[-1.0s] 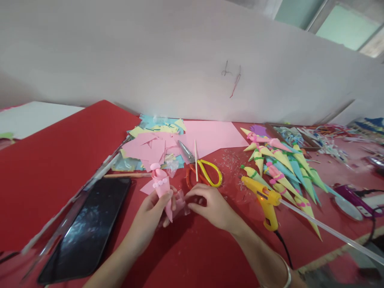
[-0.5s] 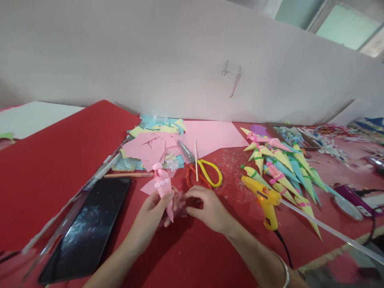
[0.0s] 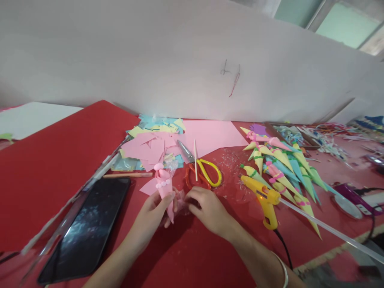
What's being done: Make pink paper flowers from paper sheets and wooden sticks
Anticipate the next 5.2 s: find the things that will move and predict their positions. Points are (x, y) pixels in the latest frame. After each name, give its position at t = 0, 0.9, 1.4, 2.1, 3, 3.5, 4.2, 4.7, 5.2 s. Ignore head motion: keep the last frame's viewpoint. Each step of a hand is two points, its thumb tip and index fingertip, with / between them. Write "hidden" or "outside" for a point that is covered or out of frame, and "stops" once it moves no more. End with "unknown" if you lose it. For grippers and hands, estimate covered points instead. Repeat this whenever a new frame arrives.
pink paper cone flower: (165, 191) (177, 198) (177, 198) (178, 195) (175, 190) (181, 195) stops
small clear bag of pink beads: (179, 203) (189, 193) (189, 193) (188, 195) (187, 194) (189, 200) (190, 199) hidden hidden
left hand: (178, 192)/(175, 207) (188, 203)/(186, 209) (189, 203)/(186, 208) (186, 200)/(185, 210) (186, 197)/(183, 213) (188, 202)/(184, 222) (189, 203)/(183, 225) (190, 201)/(184, 221) (190, 203)/(184, 224)
right hand: (188, 204)/(184, 206) (202, 178)/(198, 188) (196, 185)/(189, 182) (192, 190)/(187, 188) (197, 185)/(196, 183) (192, 191)/(189, 188) (195, 188)/(189, 186) (191, 195)/(183, 187) (190, 195)/(184, 189)

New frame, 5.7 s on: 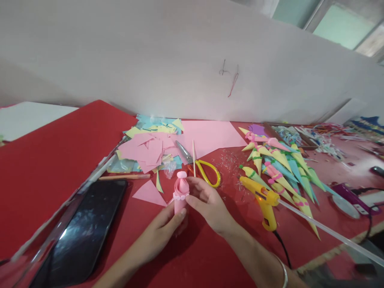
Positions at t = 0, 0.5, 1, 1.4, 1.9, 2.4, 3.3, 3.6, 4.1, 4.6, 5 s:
pink paper cone flower: (180, 198) (181, 201) (181, 199) (167, 190) (165, 188) (165, 189) (165, 188) (162, 188) (164, 188) (173, 192) (180, 196)
small clear bag of pink beads: hidden hidden hidden (181, 200) (179, 204) (178, 205) (180, 204) (179, 203) (180, 201) (185, 198) (167, 204)
right hand: (186, 199)/(185, 181) (184, 202)/(183, 183) (197, 185)/(191, 182) (197, 190)/(185, 187) (189, 195)/(183, 197) (187, 204)/(179, 198) (200, 179)/(196, 179) (196, 184)/(196, 189) (199, 180)/(194, 177) (201, 182)/(197, 179) (190, 195)/(185, 192)

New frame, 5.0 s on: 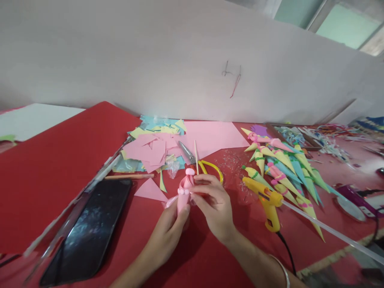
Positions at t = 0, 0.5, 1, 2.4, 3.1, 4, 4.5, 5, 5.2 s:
pink paper cone flower: (184, 195) (186, 197) (185, 198) (165, 189) (165, 189) (168, 191) (171, 191) (176, 193) (177, 193)
small clear bag of pink beads: (171, 202) (172, 204) (172, 205) (183, 200) (182, 205) (185, 201) (185, 200) (187, 197) (189, 196)
left hand: (189, 205)/(192, 210) (190, 207)/(189, 219) (191, 209)/(188, 225) (170, 188)/(175, 207) (168, 188)/(173, 207) (174, 190)/(175, 211) (179, 192)/(180, 206) (183, 194)/(184, 213) (182, 197)/(188, 205)
right hand: (194, 194)/(190, 191) (195, 194)/(192, 192) (191, 197)/(194, 182) (199, 192)/(190, 193) (191, 201)/(186, 203) (201, 183)/(199, 178) (201, 183)/(200, 188) (200, 182)/(195, 181) (201, 181)/(197, 180)

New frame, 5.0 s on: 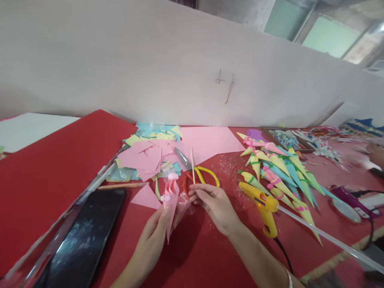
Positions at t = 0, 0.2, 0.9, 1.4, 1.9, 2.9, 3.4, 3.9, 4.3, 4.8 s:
pink paper cone flower: (171, 202) (172, 202) (175, 206) (176, 208) (179, 210) (181, 211) (181, 211) (170, 202) (167, 199) (169, 198)
small clear bag of pink beads: (183, 206) (184, 205) (187, 205) (188, 206) (167, 212) (167, 212) (167, 212) (184, 205) (182, 208) (181, 212)
left hand: (178, 203)/(180, 223) (178, 206)/(185, 214) (184, 214)/(186, 216) (187, 216)/(188, 217) (190, 215)/(188, 236) (190, 221)/(187, 235) (190, 220)/(188, 234) (181, 208)/(181, 216) (178, 202)/(177, 213) (180, 201)/(179, 211)
right hand: (196, 190)/(191, 189) (197, 188)/(193, 188) (200, 187)/(196, 189) (197, 194)/(194, 194) (186, 206)/(178, 202) (187, 209)/(188, 195) (186, 210)/(187, 195) (198, 196)/(187, 196) (188, 205)/(183, 202) (191, 210)/(180, 207)

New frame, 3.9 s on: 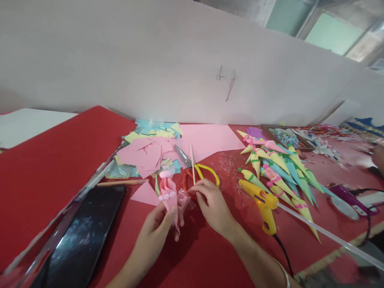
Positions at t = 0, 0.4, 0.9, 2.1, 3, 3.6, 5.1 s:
pink paper cone flower: (170, 199) (167, 196) (168, 195) (170, 202) (171, 202) (172, 202) (177, 205)
left hand: (181, 205)/(181, 213) (177, 199)/(176, 210) (180, 198)/(179, 208) (181, 211)/(178, 222) (181, 212)/(183, 218) (182, 211)/(184, 213) (189, 213)/(185, 232)
right hand: (198, 193)/(187, 193) (188, 203)/(182, 200) (190, 207)/(180, 204) (194, 192)/(192, 191) (194, 191)/(192, 191) (188, 198)/(185, 188) (192, 193)/(188, 194)

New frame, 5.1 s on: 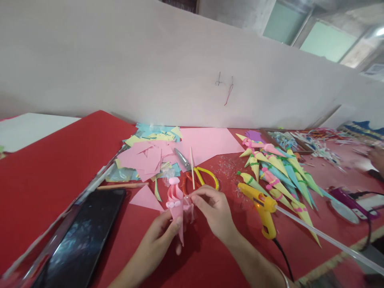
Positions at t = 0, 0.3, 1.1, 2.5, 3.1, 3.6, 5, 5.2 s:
pink paper cone flower: (176, 208) (178, 208) (179, 209) (177, 211) (162, 202) (161, 200) (165, 203) (165, 203)
small clear bag of pink beads: (188, 210) (189, 211) (167, 212) (166, 212) (183, 210) stops
left hand: (188, 216)/(184, 235) (190, 217)/(186, 236) (189, 220)/(187, 233) (187, 223)/(185, 230) (179, 207)/(175, 220) (177, 203)/(175, 223) (179, 206)/(175, 225) (180, 207)/(175, 226)
right hand: (192, 196)/(188, 197) (191, 200)/(185, 195) (184, 205)/(178, 194) (180, 219)/(179, 201) (189, 220)/(186, 204) (191, 212)/(185, 205) (194, 195)/(188, 193) (191, 196)/(190, 194)

